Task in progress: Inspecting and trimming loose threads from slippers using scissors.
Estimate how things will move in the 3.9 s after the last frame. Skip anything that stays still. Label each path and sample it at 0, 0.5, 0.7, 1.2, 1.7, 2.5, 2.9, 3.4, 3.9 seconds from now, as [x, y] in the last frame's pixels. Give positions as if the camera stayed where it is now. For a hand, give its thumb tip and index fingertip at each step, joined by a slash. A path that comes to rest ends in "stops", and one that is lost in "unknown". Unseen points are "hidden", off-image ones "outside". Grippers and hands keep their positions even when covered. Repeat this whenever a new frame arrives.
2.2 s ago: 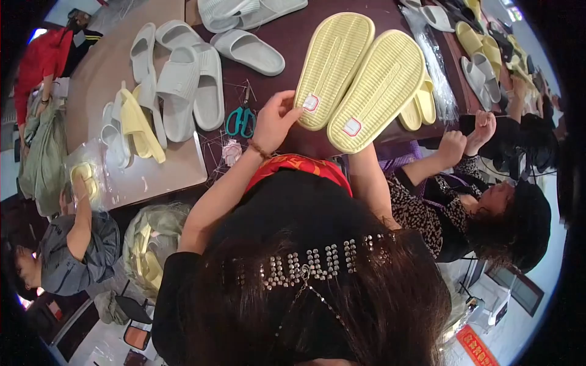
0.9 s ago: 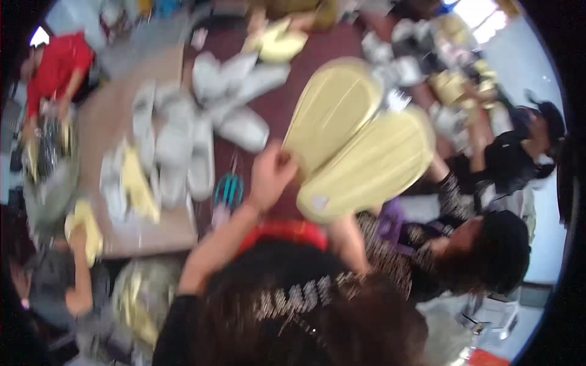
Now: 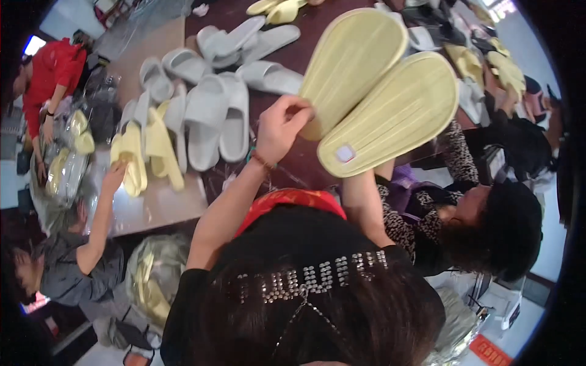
yellow slipper: [350, 66] [351, 76] [349, 78] [351, 79] [347, 79] [341, 79] [329, 91] [307, 104] [326, 96]
yellow slipper: [392, 113] [390, 127] [387, 127] [389, 127] [387, 128] [384, 129] [373, 131] [355, 127] [375, 121]
red-bordered white sticker: hidden [305, 123] [306, 123] [308, 122] [303, 124] [293, 129] [299, 131] [290, 142] [306, 133]
red-bordered white sticker: [344, 153] [345, 166] [342, 165] [346, 164] [343, 166] [338, 169] [345, 166] [337, 165] [356, 159]
left hand: [305, 114]/[303, 109] [306, 127]/[300, 121] [307, 125]/[300, 118] [303, 125]/[300, 119] [303, 134]/[299, 129] [294, 139]/[289, 136] [223, 151]/[223, 149] [227, 210]/[227, 201] [246, 173]/[242, 169]
right hand: [366, 103]/[349, 85] [367, 113]/[347, 102] [362, 119]/[345, 97] [367, 125]/[352, 99] unknown

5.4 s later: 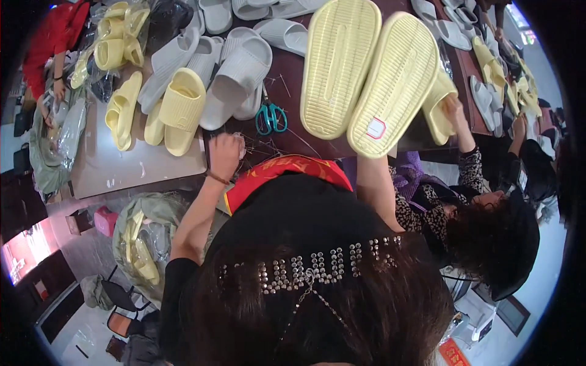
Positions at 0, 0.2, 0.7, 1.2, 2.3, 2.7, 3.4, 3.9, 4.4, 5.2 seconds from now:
yellow slipper: [339, 66] [336, 67] [336, 68] [359, 79] [322, 85] [314, 110] [276, 119] [312, 109] [405, 91] [390, 96]
yellow slipper: [396, 84] [388, 83] [388, 85] [392, 90] [343, 96] [301, 149] [348, 99] [341, 79] [414, 90] [401, 90]
red-bordered white sticker: [375, 128] [366, 121] [354, 121] [353, 118] hidden hidden hidden hidden hidden hidden
left hand: [238, 138]/[235, 135] [245, 145]/[243, 141] [352, 132]/[349, 122] [350, 131]/[348, 124] [224, 146]/[222, 140] [269, 78]/[268, 68] [206, 131]/[203, 105] [272, 119]/[265, 97] [236, 209]/[241, 204] [253, 231]/[260, 231]
right hand: [401, 87]/[382, 69] [391, 91]/[373, 67] [395, 96]/[377, 71] [366, 88]/[352, 62] [345, 88]/[343, 76] [303, 120]/[300, 97] [344, 107]/[355, 93] [325, 104]/[348, 82] [416, 97]/[419, 93] [380, 77]/[395, 69]

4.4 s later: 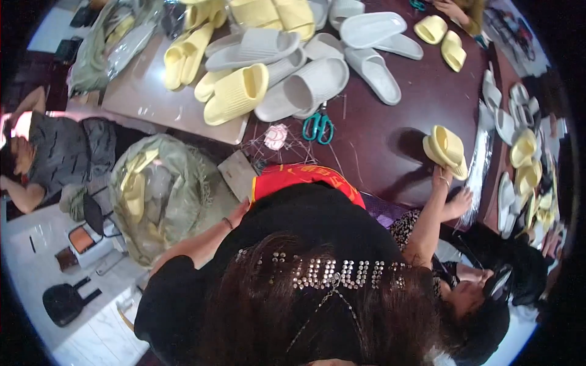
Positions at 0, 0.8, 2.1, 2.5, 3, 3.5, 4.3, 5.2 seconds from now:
yellow slipper: [443, 151] [440, 148] hidden hidden [431, 162] stops
yellow slipper: [451, 154] [445, 148] hidden hidden [449, 169] stops
gray slipper: [252, 48] [252, 48] [252, 48] [252, 48] [252, 48] [233, 53] outside [363, 71]
gray slipper: [304, 89] [304, 89] [304, 89] [304, 89] [304, 89] [304, 89] [308, 80] [419, 87]
left hand: [249, 195]/[255, 193] [256, 222]/[262, 224] [275, 193]/[279, 191] [257, 222]/[271, 221] [256, 212]/[261, 212] [226, 65]/[224, 57] [233, 25]/[233, 21] [360, 108]/[353, 87]
right hand: [449, 160]/[453, 158] [427, 130]/[442, 128] [311, 197]/[309, 196] [386, 181]/[387, 174] [455, 162]/[459, 161] [345, 191]/[341, 191] [314, 77]/[314, 76] [438, 103]/[432, 96]

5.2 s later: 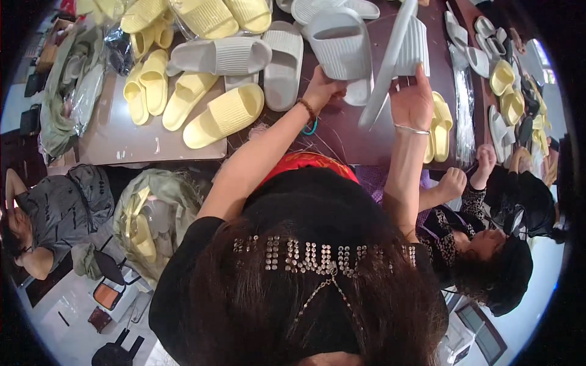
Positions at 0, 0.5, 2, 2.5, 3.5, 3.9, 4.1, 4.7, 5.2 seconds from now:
teal-handled scissors: [310, 124] [308, 117] [336, 125] [258, 79] [288, 116] [315, 120] [321, 125] [310, 131] [310, 131]
gray slipper: [341, 53] [366, 90] [366, 90] [366, 90] [350, 90] [396, 72] [392, 72] [352, 105] [346, 108]
gray slipper: [398, 57] [389, 109] [391, 113] [391, 113] [383, 99] [425, 108] [424, 110] [386, 86] [376, 87]
left hand: [342, 87]/[330, 68] [300, 124]/[298, 108] [337, 135]/[341, 122] [265, 84]/[259, 74] [290, 125]/[283, 104] [311, 126]/[310, 110] [320, 127]/[315, 116] [294, 106]/[301, 105] [293, 86]/[299, 84]
right hand: [420, 69]/[412, 62] [389, 99]/[389, 104] [365, 123]/[366, 123] [257, 176]/[253, 170] [358, 91]/[374, 97] [431, 110]/[423, 96] [427, 110]/[419, 96] [373, 102]/[377, 95] [360, 106]/[367, 96]

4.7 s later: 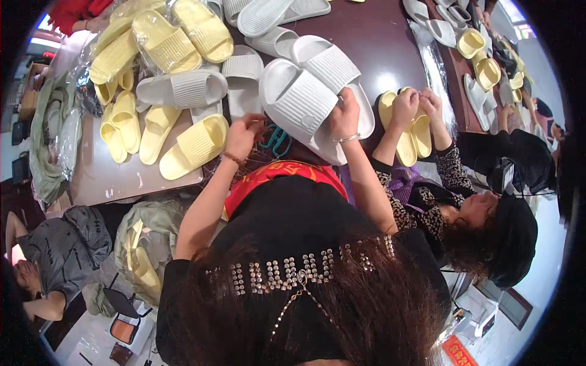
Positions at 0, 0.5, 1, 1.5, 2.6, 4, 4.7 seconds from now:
gray slipper: [300, 108] [293, 113] [357, 46] [363, 50] [386, 87] stops
gray slipper: [334, 81] [325, 84] [385, 49] [389, 44] [406, 82] stops
yellow slipper: [194, 145] [194, 145] [194, 145] [197, 149] [149, 174] [304, 111] [369, 85]
yellow slipper: [158, 133] [158, 133] [158, 133] [158, 133] [120, 167] [266, 97] [324, 86]
gray slipper: [183, 89] [183, 89] [183, 89] [183, 89] [174, 93] [179, 104] [179, 104]
left hand: [257, 119]/[263, 116] [248, 101]/[255, 97] [219, 142]/[221, 136] [191, 157]/[180, 151] [134, 160]/[132, 160] [234, 140]/[236, 133] [284, 145]/[282, 128]
right hand: [331, 98]/[334, 90] [320, 105]/[325, 93] [374, 44]/[378, 44] [371, 35]/[383, 34] [217, 74]/[222, 60] [283, 112]/[301, 110] [358, 89]/[362, 83]

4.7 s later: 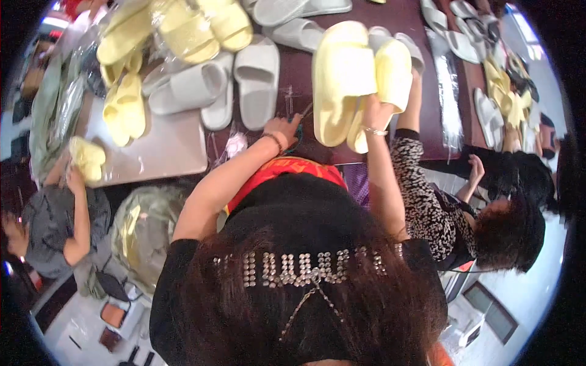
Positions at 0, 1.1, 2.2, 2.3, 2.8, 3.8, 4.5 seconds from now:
teal-handled scissors: [296, 128] [299, 86] [272, 75] [268, 80] [243, 100] [262, 99] [257, 103]
yellow slipper: [386, 87] [363, 92] [364, 102] [355, 110] [353, 106] [350, 111] [398, 93]
yellow slipper: [342, 82] [314, 104] [317, 109] [312, 110] [307, 108] [307, 108] [349, 73]
left hand: [294, 138]/[294, 120] [304, 97]/[311, 82] [283, 72]/[286, 64] [279, 79]/[278, 72] [256, 99]/[246, 83] [268, 105]/[264, 89] [259, 111]/[262, 94]
right hand: [376, 89]/[380, 84] [340, 110]/[345, 89] [344, 111]/[349, 96] [338, 114]/[343, 110] [333, 124]/[319, 139] [334, 122]/[344, 118] [381, 90]/[359, 78]

